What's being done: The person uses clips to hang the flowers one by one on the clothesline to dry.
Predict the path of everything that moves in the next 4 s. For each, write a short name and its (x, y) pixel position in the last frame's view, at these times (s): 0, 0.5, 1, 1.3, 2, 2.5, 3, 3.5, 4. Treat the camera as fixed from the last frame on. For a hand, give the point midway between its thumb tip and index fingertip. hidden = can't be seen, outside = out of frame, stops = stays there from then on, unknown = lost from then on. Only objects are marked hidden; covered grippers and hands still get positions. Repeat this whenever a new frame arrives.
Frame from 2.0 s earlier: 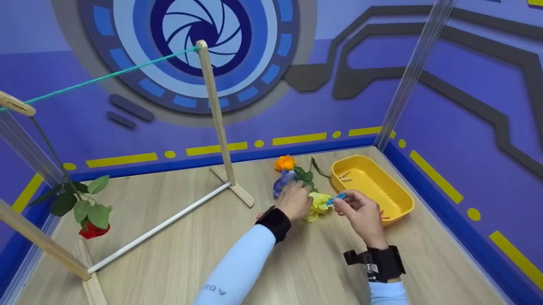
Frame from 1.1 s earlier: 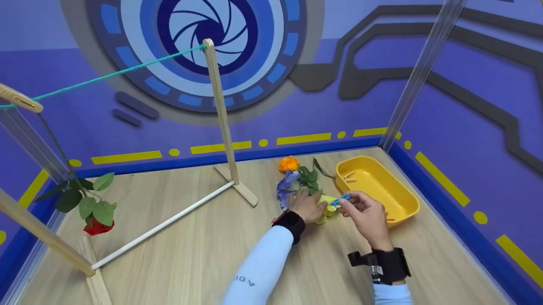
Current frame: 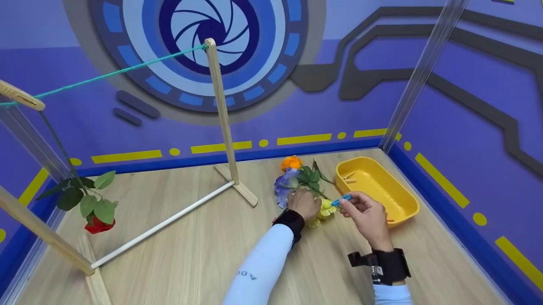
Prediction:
yellow flower: (323, 211) (314, 216) (293, 227) (279, 233) (242, 256) (204, 231) (210, 233) (214, 240) (221, 244)
left hand: (319, 204) (315, 198) (302, 208) (291, 215) (251, 233) (239, 236) (246, 234) (251, 237) (272, 238)

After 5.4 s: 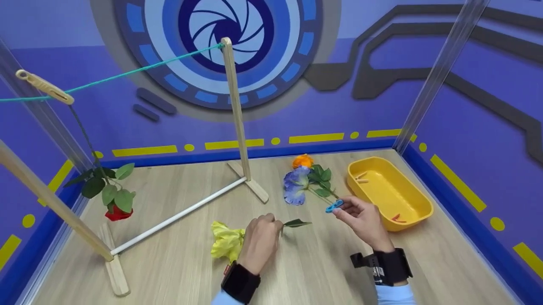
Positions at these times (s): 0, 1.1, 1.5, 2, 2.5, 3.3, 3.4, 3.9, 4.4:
yellow flower: (229, 240) (231, 240) (206, 225) (180, 201) (164, 182) (147, 176) (145, 176) (141, 179) (137, 177)
blue plastic clip: (334, 206) (299, 188) (267, 158) (218, 121) (141, 67) (120, 69) (118, 69) (105, 71) (104, 75)
left hand: (280, 231) (242, 205) (213, 186) (176, 155) (154, 136) (136, 125) (134, 124) (130, 126) (128, 124)
right hand: (336, 211) (299, 192) (268, 164) (220, 128) (143, 82) (113, 81) (113, 84) (109, 79) (114, 85)

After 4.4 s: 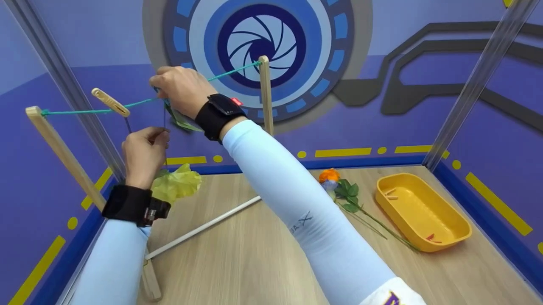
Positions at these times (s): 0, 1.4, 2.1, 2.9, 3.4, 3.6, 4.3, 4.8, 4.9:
left hand: (173, 135) (175, 136) (178, 136) (256, 164) (296, 200) (305, 209) (338, 232) (344, 238) (344, 239)
right hand: (164, 100) (163, 96) (247, 116) (370, 170) (409, 202) (415, 205) (410, 201) (400, 202) (398, 202)

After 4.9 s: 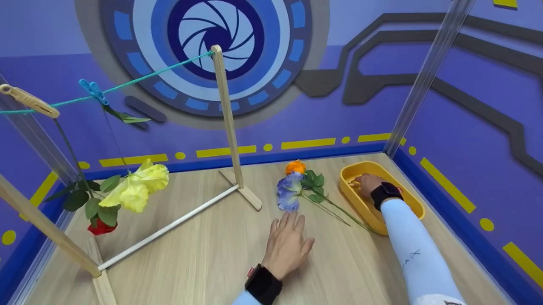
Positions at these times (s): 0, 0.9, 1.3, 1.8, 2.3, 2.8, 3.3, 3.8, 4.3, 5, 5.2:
small beige clip: (354, 182) (361, 179) (342, 184) (310, 214) (307, 224) (308, 217) (312, 217) (313, 215) (327, 208) (338, 203) (339, 204)
left hand: (310, 230) (309, 231) (307, 224) (308, 222) (311, 227) (307, 225) (309, 228) (311, 227) (315, 224) (308, 214) (309, 213)
right hand: (361, 190) (367, 186) (350, 189) (318, 214) (312, 220) (309, 220) (312, 223) (313, 220) (328, 211) (338, 206) (338, 207)

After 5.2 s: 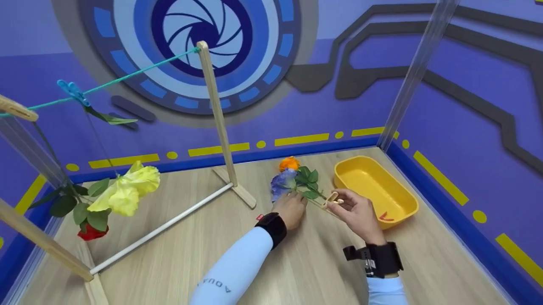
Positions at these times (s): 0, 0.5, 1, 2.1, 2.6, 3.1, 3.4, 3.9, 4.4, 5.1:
blue-purple flower: (283, 184) (280, 183) (272, 193) (237, 220) (217, 228) (216, 229) (221, 234) (221, 234) (221, 238) (212, 242)
small beige clip: (332, 199) (332, 200) (332, 199) (327, 200) (325, 202) (325, 201) (325, 202) (322, 203) stops
left hand: (304, 209) (306, 202) (300, 207) (271, 225) (253, 232) (254, 232) (261, 231) (277, 235) (274, 239) (264, 232)
right hand: (332, 202) (332, 202) (331, 203) (328, 203) (325, 205) (325, 205) (325, 205) (322, 207) stops

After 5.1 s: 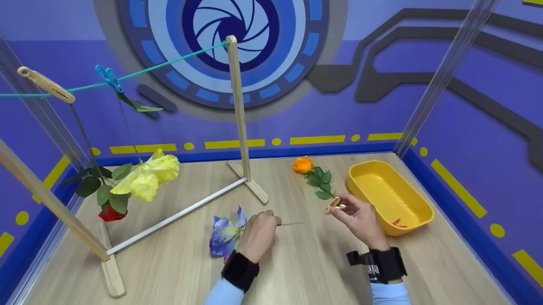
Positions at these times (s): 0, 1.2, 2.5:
blue-purple flower: (227, 234) (229, 247) (183, 179)
small beige clip: (333, 205) (308, 188) (177, 62)
left hand: (276, 228) (245, 201) (187, 131)
right hand: (332, 207) (309, 191) (180, 75)

